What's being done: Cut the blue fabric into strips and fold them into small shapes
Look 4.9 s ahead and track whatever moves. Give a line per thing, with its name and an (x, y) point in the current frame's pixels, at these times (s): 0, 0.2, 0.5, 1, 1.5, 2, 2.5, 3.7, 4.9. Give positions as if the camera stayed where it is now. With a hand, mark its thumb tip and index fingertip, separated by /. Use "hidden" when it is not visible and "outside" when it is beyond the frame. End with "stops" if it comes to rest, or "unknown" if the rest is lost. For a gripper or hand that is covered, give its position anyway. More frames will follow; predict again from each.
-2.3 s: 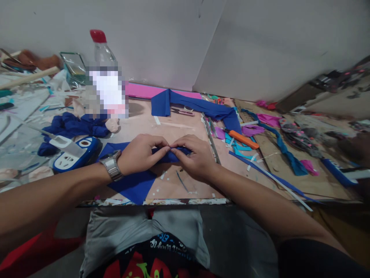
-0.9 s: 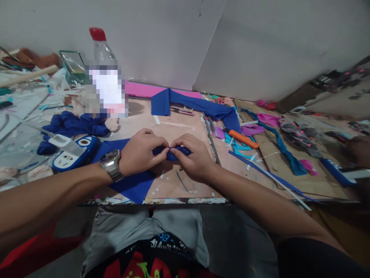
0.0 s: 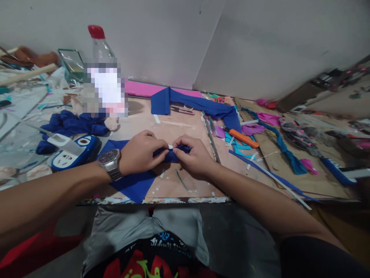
left hand: (167, 151)/(167, 151) (166, 150)/(165, 151) (166, 152)/(166, 154) (166, 151)/(168, 154) (158, 147)/(165, 149) (161, 148)/(166, 150) (167, 148)/(165, 153) (167, 150)/(166, 149) (164, 149)/(165, 149)

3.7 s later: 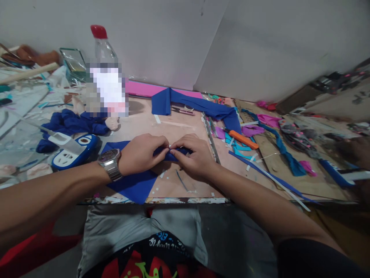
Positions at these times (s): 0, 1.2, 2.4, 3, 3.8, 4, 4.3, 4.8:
left hand: (167, 150)/(167, 149) (164, 149)/(166, 149) (159, 147)/(167, 150) (169, 149)/(165, 156) (167, 150)/(166, 154) (163, 145)/(163, 151) (160, 145)/(161, 146) (161, 152)/(167, 153)

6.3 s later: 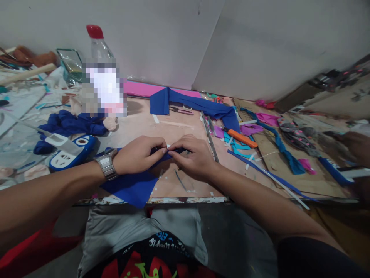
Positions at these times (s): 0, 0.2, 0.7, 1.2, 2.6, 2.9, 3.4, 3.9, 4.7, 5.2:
left hand: (167, 151)/(166, 155) (167, 151)/(167, 154) (167, 151)/(165, 154) (167, 147)/(167, 152) (166, 151)/(165, 152) (165, 151)/(164, 152) (165, 152)/(163, 157) (158, 152)/(164, 157) (167, 150)/(165, 156) (167, 152)/(163, 155)

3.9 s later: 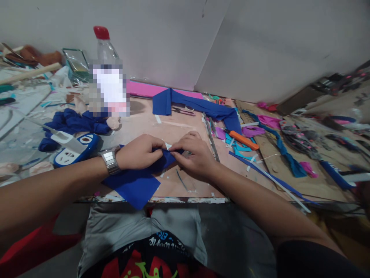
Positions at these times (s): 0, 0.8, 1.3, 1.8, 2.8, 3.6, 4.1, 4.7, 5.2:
left hand: (161, 152)/(167, 157) (170, 150)/(167, 156) (169, 152)/(165, 155) (170, 151)/(165, 155) (162, 153)/(164, 158) (170, 150)/(167, 157) (169, 151)/(168, 154) stops

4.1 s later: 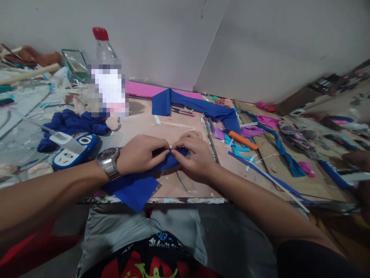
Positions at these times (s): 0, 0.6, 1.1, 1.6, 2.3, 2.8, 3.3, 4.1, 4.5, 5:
blue fabric strip: (143, 175) (142, 175) (142, 175) (142, 174) (139, 172) (134, 177) (133, 178) (145, 163) stops
left hand: (168, 151)/(167, 154) (169, 151)/(170, 152) (168, 153)/(168, 156) (166, 154)/(165, 159) (169, 151)/(164, 158) (168, 153)/(166, 155) (167, 151)/(163, 154) (164, 135)/(163, 142) (166, 136)/(164, 142) (167, 138)/(165, 144)
right hand: (172, 150)/(172, 150) (173, 152)/(170, 149) (174, 151)/(173, 152) (171, 152)/(170, 152) (172, 152)/(169, 153) (171, 151)/(171, 152) (172, 151)/(171, 152) (185, 129)/(182, 142) (183, 137)/(180, 140) (180, 139)/(178, 143)

